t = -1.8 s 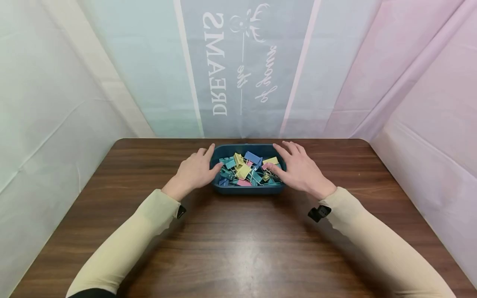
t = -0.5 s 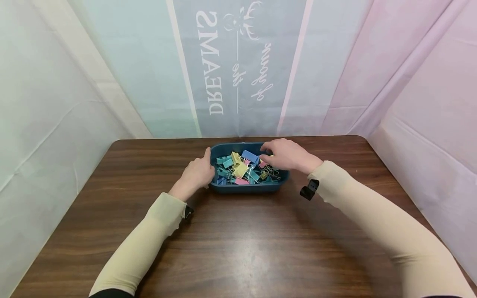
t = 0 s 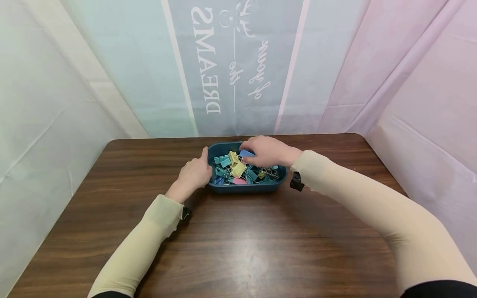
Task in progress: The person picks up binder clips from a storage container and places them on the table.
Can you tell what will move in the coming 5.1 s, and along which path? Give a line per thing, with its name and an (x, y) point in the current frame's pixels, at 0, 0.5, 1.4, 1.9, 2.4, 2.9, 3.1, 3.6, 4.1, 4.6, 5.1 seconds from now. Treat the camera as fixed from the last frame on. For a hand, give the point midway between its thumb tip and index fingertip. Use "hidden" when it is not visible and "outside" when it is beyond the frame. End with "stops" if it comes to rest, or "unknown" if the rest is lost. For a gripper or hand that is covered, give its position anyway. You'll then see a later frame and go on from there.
teal binder clip: (225, 162) hidden hidden (223, 163) (258, 152) (295, 159) (299, 166) (300, 169) stops
right hand: (244, 157) (224, 168) (223, 174) (225, 162) (260, 151) (296, 161) (299, 167) (303, 170) (301, 156) (275, 145) (246, 145)

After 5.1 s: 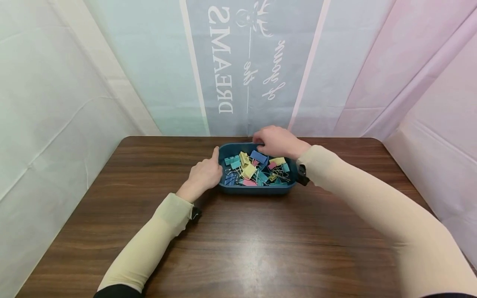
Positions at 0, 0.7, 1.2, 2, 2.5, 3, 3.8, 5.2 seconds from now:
teal binder clip: (235, 163) (235, 163) (233, 166) (231, 161) (235, 156) (270, 150) (318, 165) (313, 164)
right hand: (259, 147) (234, 163) (232, 163) (233, 157) (240, 151) (275, 146) (328, 162) (270, 146)

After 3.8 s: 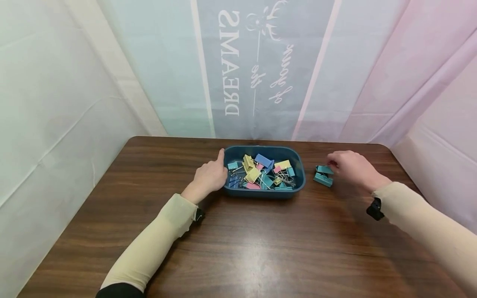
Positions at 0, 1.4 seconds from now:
right hand: (334, 167) (276, 149)

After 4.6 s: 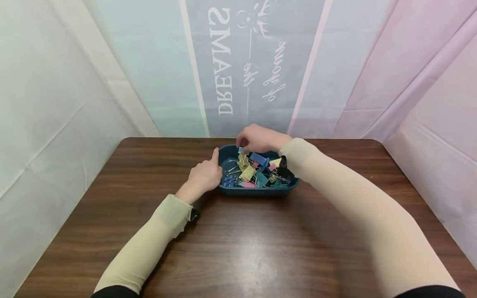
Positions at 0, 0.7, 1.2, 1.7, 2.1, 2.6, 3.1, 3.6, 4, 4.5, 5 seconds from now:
small teal binder clip: (241, 150) (295, 148) (322, 158) (339, 163) (340, 172) stops
right hand: (242, 151) (298, 148) (326, 158) (340, 160) (340, 171) (342, 173) (339, 158) (305, 146) (270, 149) (242, 170) (233, 185)

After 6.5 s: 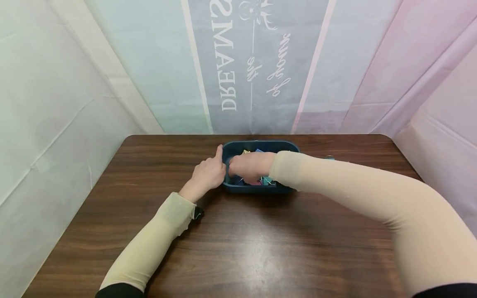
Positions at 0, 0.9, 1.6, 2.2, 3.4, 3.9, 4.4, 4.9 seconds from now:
blue binder clip: (234, 179) (244, 172) (271, 153) (332, 154) (337, 164) stops
right hand: (243, 183) (246, 174) (273, 157) (337, 155) (333, 150) (285, 152) (254, 181) (253, 189)

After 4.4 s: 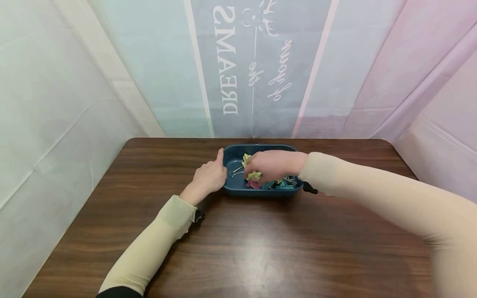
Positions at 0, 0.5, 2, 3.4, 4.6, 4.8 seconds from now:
pink binder clip: (253, 185) hidden (300, 162) (313, 183) (313, 183) hidden
right hand: (255, 185) (254, 192) (305, 160) (330, 169) (263, 174) (256, 182)

